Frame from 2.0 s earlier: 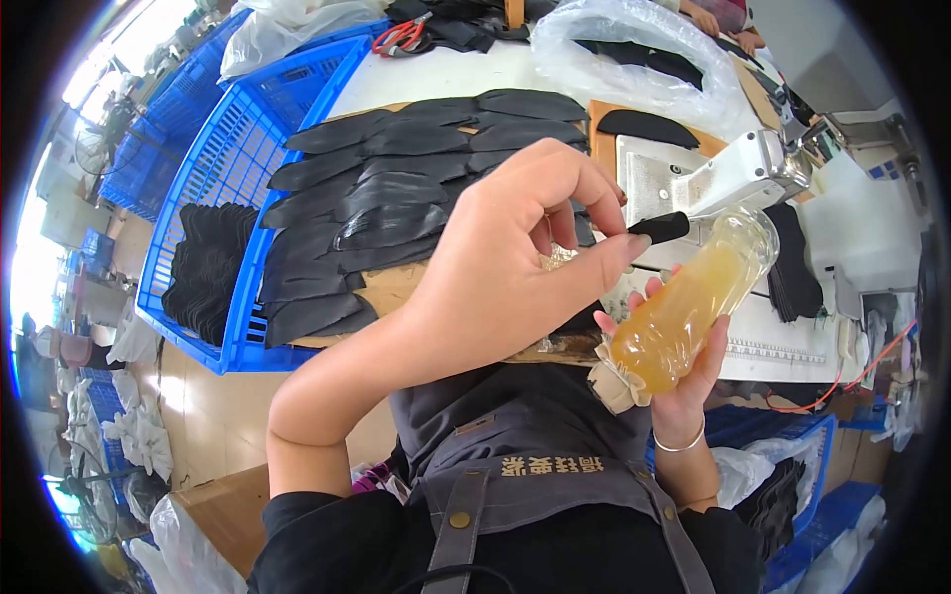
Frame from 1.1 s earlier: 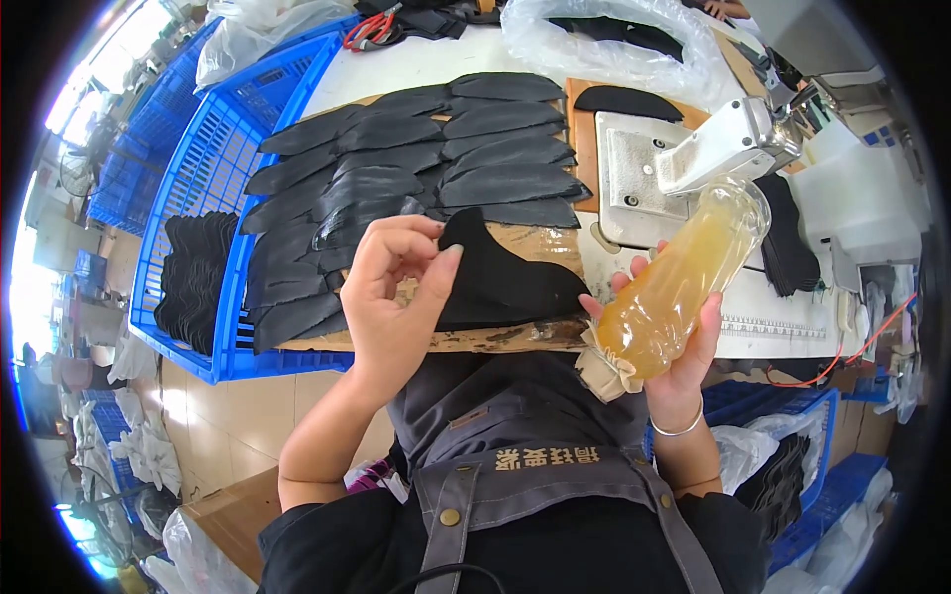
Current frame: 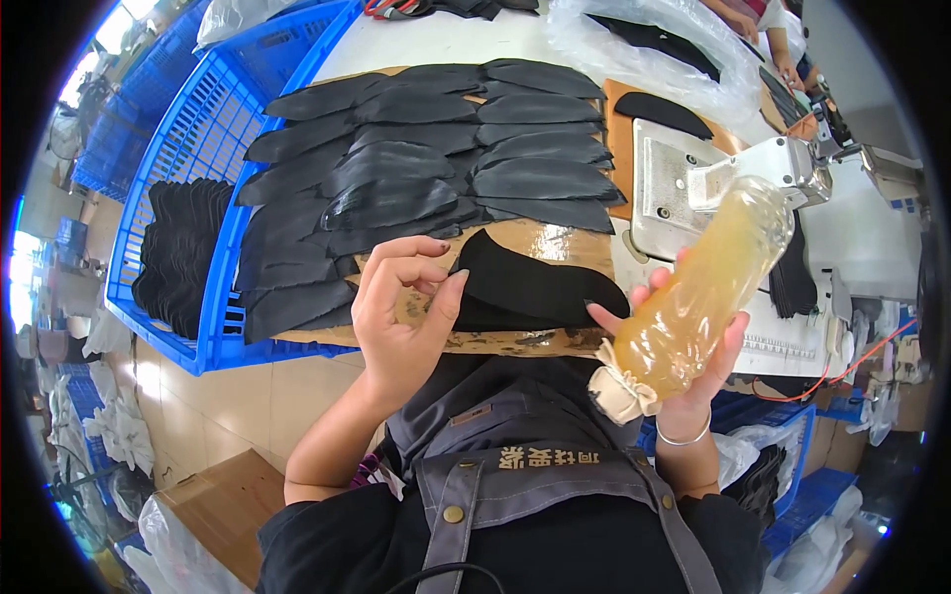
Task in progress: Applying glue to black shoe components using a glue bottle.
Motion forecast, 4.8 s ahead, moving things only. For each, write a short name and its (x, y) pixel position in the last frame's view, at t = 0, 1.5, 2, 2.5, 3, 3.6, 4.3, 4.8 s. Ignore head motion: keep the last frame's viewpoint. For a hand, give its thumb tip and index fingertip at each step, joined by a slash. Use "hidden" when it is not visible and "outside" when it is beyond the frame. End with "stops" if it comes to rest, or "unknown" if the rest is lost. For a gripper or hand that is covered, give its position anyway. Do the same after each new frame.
black curved shoe piece: (528, 282) (507, 281) (505, 284) (469, 284) (382, 271) (184, 229) (434, 236) (422, 240)
left hand: (458, 278)/(439, 272) (430, 277)/(413, 277) (422, 281)/(404, 286) (390, 278)/(375, 292) (317, 270)/(302, 285) (143, 230)/(142, 243) (449, 258)/(439, 256) (440, 264)/(415, 260)
right hand: (747, 318)/(678, 247) (755, 322)/(685, 246) (754, 311)/(695, 247) (752, 308)/(691, 246) (747, 305)/(689, 244) (746, 298)/(697, 245) (741, 294)/(691, 245) (755, 319)/(699, 250)

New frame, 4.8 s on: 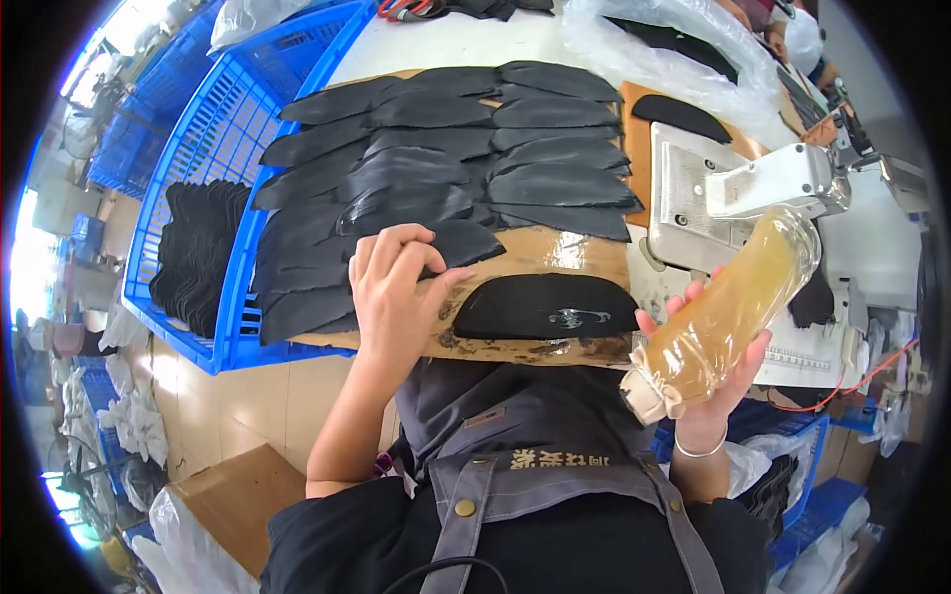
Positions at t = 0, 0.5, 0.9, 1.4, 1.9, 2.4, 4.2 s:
clear bottle of amber glue: (724, 313) (762, 293) (601, 275) (611, 250) (795, 301) (608, 284) (737, 319)
black curved shoe piece: (547, 307) (547, 307) (547, 307) (547, 307) (547, 307) hidden (500, 220)
left hand: (460, 273)/(435, 268) (456, 343)/(474, 327) (466, 351)/(473, 327) (477, 347)/(480, 326) (474, 336)/(472, 327) (480, 332)/(475, 322) (476, 191)/(467, 189)
right hand: (773, 339)/(720, 266) (747, 334)/(750, 226) (485, 385)/(518, 195) (496, 335)/(504, 233) (709, 333)/(781, 242) (476, 369)/(475, 259) (750, 366)/(709, 278)

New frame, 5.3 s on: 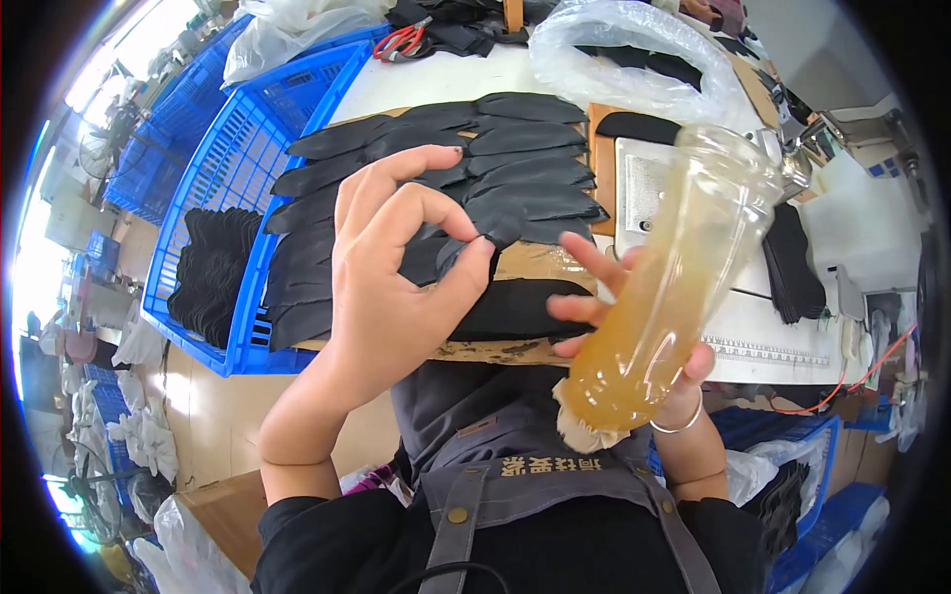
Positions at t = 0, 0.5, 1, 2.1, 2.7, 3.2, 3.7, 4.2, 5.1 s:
clear bottle of amber glue: (672, 285) (617, 282) (698, 323) hidden (704, 316) (668, 336) (669, 339) (665, 317) (667, 329)
black curved shoe piece: (490, 238) (477, 210) (366, 104) (556, 111) (536, 112) stops
black curved shoe piece: (464, 267) (512, 246) (600, 277) hidden (595, 256) (543, 296) (535, 294) (536, 294) (536, 306)
left hand: (465, 250)/(455, 239) (469, 209)/(452, 198) (352, 72)/(339, 76) (574, 130)/(560, 123) (560, 295)/(552, 265) (506, 301)/(467, 306) (494, 303)/(452, 299) (486, 290)/(458, 287) (484, 303)/(461, 293)
right hand: (706, 357)/(611, 234) (664, 309)/(564, 237) (749, 338)/(675, 281) unknown

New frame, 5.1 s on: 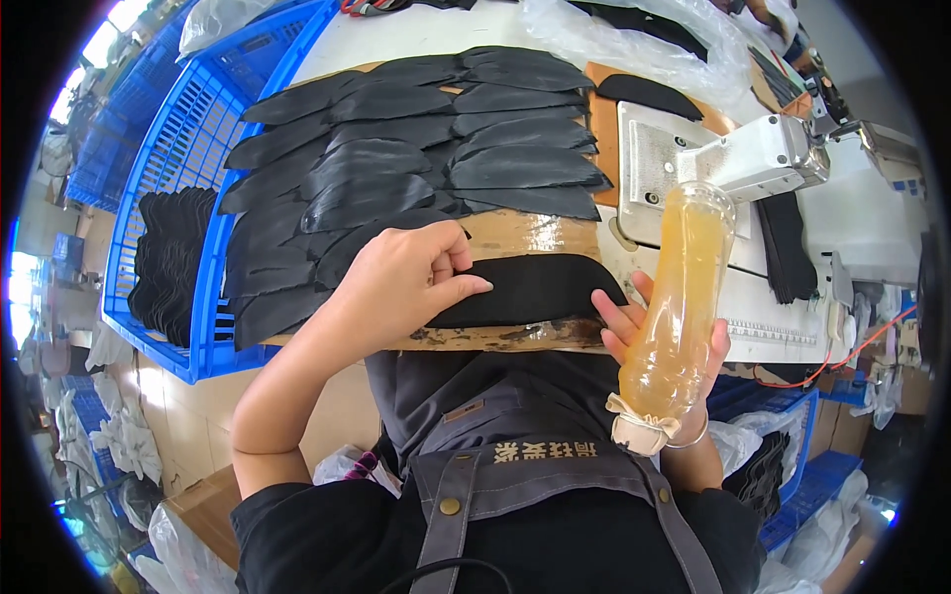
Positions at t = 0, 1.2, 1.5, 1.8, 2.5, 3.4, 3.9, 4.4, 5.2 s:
clear bottle of amber glue: (676, 312) (692, 247) (555, 206) (555, 228) (767, 256) (779, 294) (733, 290) (713, 288) (696, 277)
black curved shoe piece: (535, 287) (526, 286) (526, 286) (526, 286) (526, 286) (526, 286) (580, 296) (567, 287) (513, 69)
left hand: (475, 285)/(448, 274) (430, 333)/(435, 315) (430, 334)/(433, 314) (432, 338)/(440, 315) (429, 335)/(437, 315) (464, 321)/(431, 299) (583, 337)/(610, 277) (583, 306)/(584, 263) (532, 61)/(511, 54)
right hand: (730, 312)/(637, 275) (675, 317)/(666, 183) (442, 348)/(464, 171) (440, 342)/(432, 235) (684, 290)/(742, 216) (771, 303)/(780, 251) (743, 315)/(717, 252) (740, 334)/(686, 248) (719, 321)/(662, 249)

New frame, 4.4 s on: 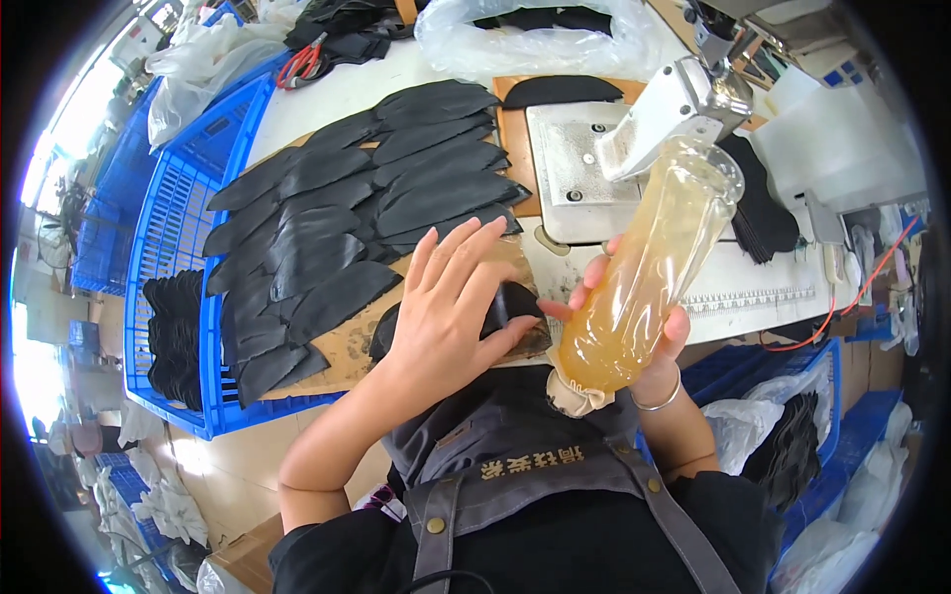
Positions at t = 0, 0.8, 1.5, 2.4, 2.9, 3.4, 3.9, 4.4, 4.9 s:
clear bottle of amber glue: (646, 275) (630, 267) (635, 267) (471, 236) (479, 219) (569, 245) (645, 225) (709, 270) (677, 270)
black curved shoe piece: (510, 304) (419, 109) (463, 141) (451, 148) stops
black curved shoe piece: hidden (449, 321) (449, 321) (449, 321) (449, 321) (449, 321) (449, 321) (449, 321) (498, 301)
left hand: (520, 321)/(506, 282) (427, 101)/(406, 101) (486, 109)/(453, 121) (387, 370)/(386, 353) (388, 372)/(385, 355) (389, 367)/(383, 353) (389, 362)/(382, 356) (519, 346)/(513, 290) (502, 304)/(488, 274)
right hand: (686, 317)/(612, 239) (662, 308)/(593, 247) (662, 302)/(594, 245) (405, 366)/(393, 225) (435, 337)/(394, 276) (485, 347)/(517, 187) (548, 346)/(558, 237) (723, 297)/(692, 225) (688, 315)/(644, 226)

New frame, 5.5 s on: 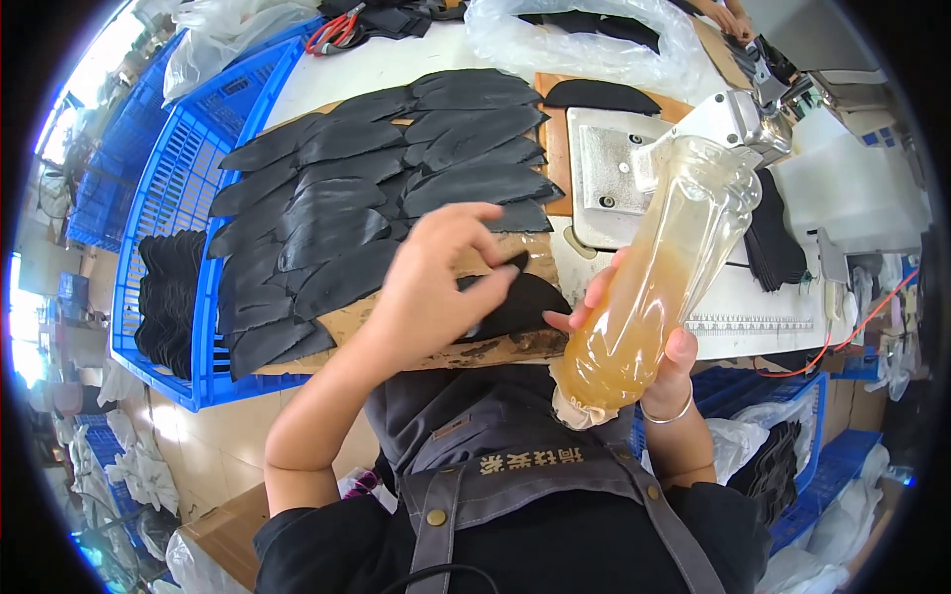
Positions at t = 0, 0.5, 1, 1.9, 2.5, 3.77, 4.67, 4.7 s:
clear bottle of amber glue: (657, 279) (654, 279) (677, 286) (486, 196) (486, 198) (758, 272) (646, 273) (649, 276)
black curved shoe piece: (498, 270) (408, 119) (509, 178) hidden hidden (486, 175) stops
left hand: (500, 276)/(484, 263) (422, 127)/(401, 121) (512, 189)/(504, 178) (405, 356)/(403, 336) (407, 346)/(400, 336) (440, 359)/(412, 332) (519, 298)/(506, 284) (522, 298)/(509, 284)
right hand: (674, 336)/(606, 258) (673, 329)/(604, 257) (696, 334)/(627, 257) (402, 344)/(397, 225) (418, 345)/(415, 252) (700, 302)/(736, 236) (678, 343)/(601, 248) (673, 337)/(596, 246)

